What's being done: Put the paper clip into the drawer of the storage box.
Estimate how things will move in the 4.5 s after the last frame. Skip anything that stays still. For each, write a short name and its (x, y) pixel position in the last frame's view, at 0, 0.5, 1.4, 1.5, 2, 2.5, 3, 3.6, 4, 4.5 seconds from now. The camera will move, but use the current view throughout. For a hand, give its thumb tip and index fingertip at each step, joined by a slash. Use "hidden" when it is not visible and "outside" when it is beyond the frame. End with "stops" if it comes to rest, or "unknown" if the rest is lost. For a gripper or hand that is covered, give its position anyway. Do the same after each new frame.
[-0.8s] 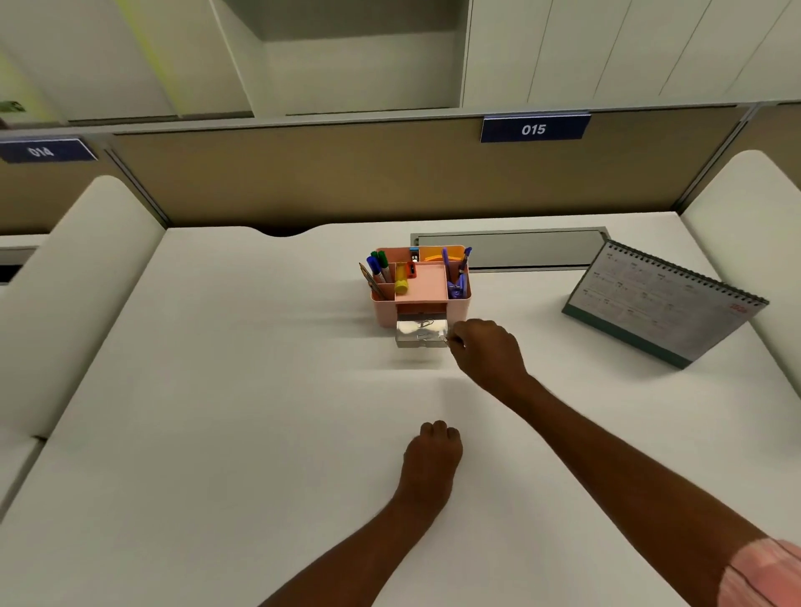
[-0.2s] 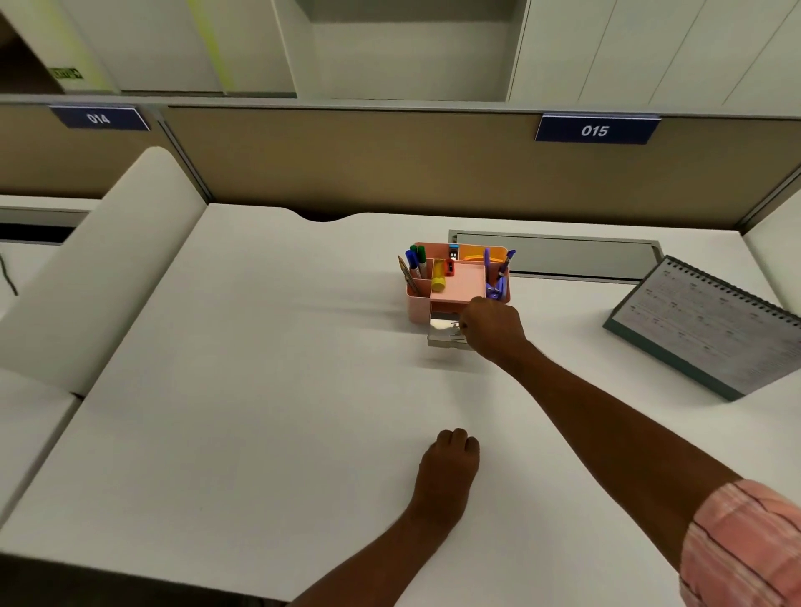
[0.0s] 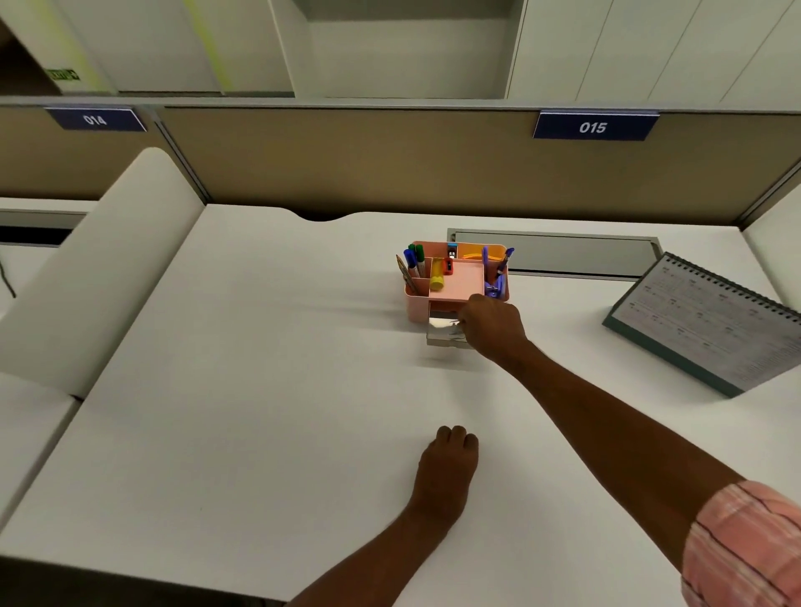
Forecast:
small clear plastic drawer: (446, 332) (446, 332) (446, 332) (446, 332) (446, 332) (448, 332) (451, 324) (453, 313) (454, 311) (461, 310)
left hand: (442, 500)/(461, 476) (461, 440)/(461, 441) (459, 322)/(448, 325) (458, 322)/(448, 326) (417, 335)/(407, 332) (410, 331)/(425, 339) (411, 315)/(428, 324) (413, 297)/(437, 311) (414, 294)/(437, 310) (446, 304)/(468, 322)
right hand: (464, 326)/(466, 317) (501, 423)/(498, 412) (512, 465)/(506, 428) (512, 466)/(507, 428) (491, 438)/(486, 412) (476, 361)/(474, 349) (477, 336)/(478, 329) (474, 314)/(476, 308) (475, 314)/(476, 306) (491, 328)/(497, 316)

